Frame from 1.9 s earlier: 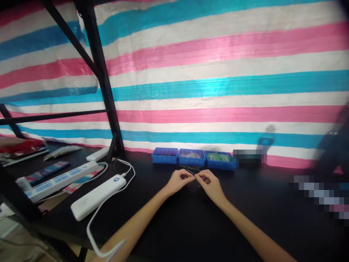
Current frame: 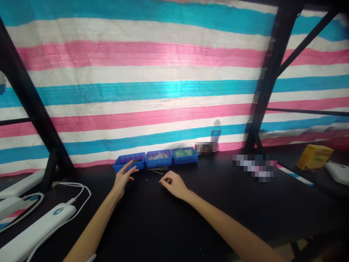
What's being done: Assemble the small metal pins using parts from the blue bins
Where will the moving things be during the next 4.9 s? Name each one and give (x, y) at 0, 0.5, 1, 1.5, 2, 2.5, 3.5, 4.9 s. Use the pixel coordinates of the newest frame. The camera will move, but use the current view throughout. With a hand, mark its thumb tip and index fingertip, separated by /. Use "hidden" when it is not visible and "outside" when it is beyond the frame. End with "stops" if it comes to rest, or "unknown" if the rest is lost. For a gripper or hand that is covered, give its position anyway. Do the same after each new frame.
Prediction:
small metal pin: hidden hidden hidden hidden hidden hidden (160, 179) (151, 170)
left hand: (137, 167)/(135, 160) (138, 170)/(139, 168) (159, 186)/(160, 175) (160, 186)/(163, 174) (157, 181)/(160, 176) (158, 181)/(160, 179) (159, 177)/(159, 177) (149, 169)/(149, 166)
right hand: (162, 182)/(161, 184) (163, 182)/(162, 184) (163, 184)/(162, 177) (164, 184)/(162, 177) (165, 182)/(163, 179) (165, 181)/(163, 178) (163, 183)/(162, 181) (165, 174)/(164, 176)

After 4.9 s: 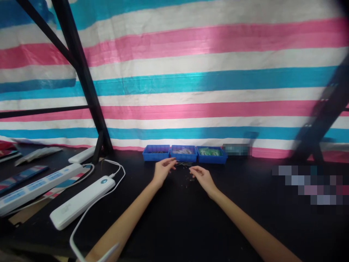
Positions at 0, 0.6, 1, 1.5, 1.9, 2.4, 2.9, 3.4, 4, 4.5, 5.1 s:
small metal pin: hidden hidden hidden hidden (176, 170) (187, 173) (189, 176) (177, 162) hidden hidden hidden
left hand: (175, 161)/(175, 159) (174, 164)/(173, 155) (182, 173)/(183, 168) (178, 172)/(180, 170) (176, 171)/(176, 171) (187, 172)/(186, 171) (189, 177)/(188, 177) (176, 162)/(175, 160) (163, 154)/(160, 148) (184, 175)/(185, 165) (184, 173)/(185, 168)
right hand: (191, 169)/(189, 171) (189, 171)/(188, 172) (189, 171)/(188, 172) (188, 172)/(187, 172) (188, 173)/(187, 173) (187, 176)/(185, 176) (188, 172)/(187, 173) stops

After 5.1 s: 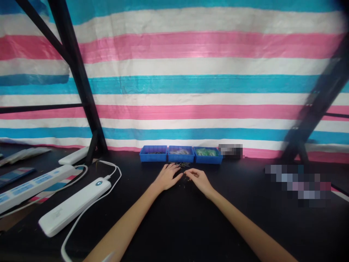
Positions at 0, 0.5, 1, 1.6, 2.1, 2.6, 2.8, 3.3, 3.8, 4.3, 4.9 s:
small metal pin: hidden hidden hidden (183, 170) (186, 171) (185, 170) (184, 171) (187, 175) (173, 161) hidden hidden
left hand: (182, 174)/(183, 168) (181, 174)/(182, 170) (179, 174)/(181, 172) (182, 173)/(183, 168) (187, 174)/(186, 168) (186, 171)/(184, 163) (186, 170)/(183, 163) (190, 177)/(189, 174) (173, 160)/(171, 157) (163, 156)/(156, 148) (176, 170)/(176, 163)

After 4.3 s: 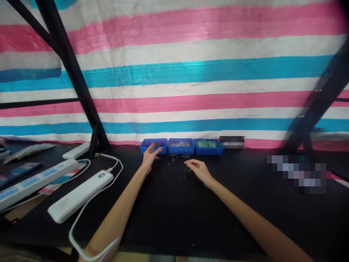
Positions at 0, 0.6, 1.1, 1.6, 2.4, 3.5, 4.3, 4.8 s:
left hand: (162, 148)/(156, 141) (176, 162)/(176, 155) (180, 167)/(183, 165) (180, 166)/(180, 166) (179, 168)/(177, 167) (182, 170)/(181, 168) (183, 171)/(181, 170) (184, 164)/(183, 164)
right hand: (187, 162)/(185, 163) (186, 164)/(184, 165) (185, 164)/(184, 166) (186, 164)/(184, 167) (186, 170)/(184, 167) (184, 170)/(183, 171) stops

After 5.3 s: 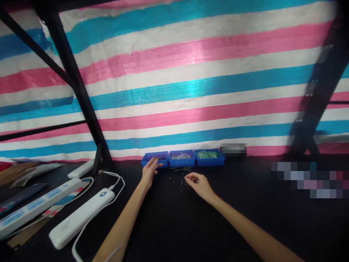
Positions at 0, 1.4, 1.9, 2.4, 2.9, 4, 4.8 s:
left hand: (158, 161)/(156, 155) (180, 179)/(179, 180) (180, 175)/(181, 175) (184, 173)/(186, 169) (186, 172)/(187, 176) (180, 173)/(182, 169) (179, 172)/(179, 168)
right hand: (187, 178)/(185, 179) (188, 182)/(185, 181) (191, 177)/(187, 176) (188, 175)/(187, 176) (185, 166)/(184, 168) (185, 167)/(184, 167) (183, 169)/(182, 170)

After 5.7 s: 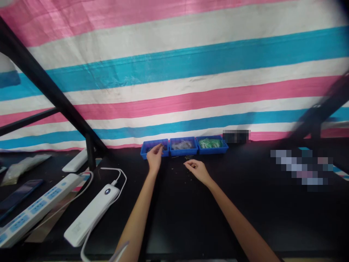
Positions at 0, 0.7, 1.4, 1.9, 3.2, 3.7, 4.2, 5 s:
small metal pin: hidden hidden (185, 162) (186, 163) (157, 151) hidden hidden hidden
left hand: (163, 147)/(161, 143) (180, 162)/(181, 162) (184, 164)/(184, 160) (186, 165)/(185, 160) (157, 152)/(155, 150) (165, 153)/(161, 146) (181, 160)/(183, 159) (184, 164)/(185, 160)

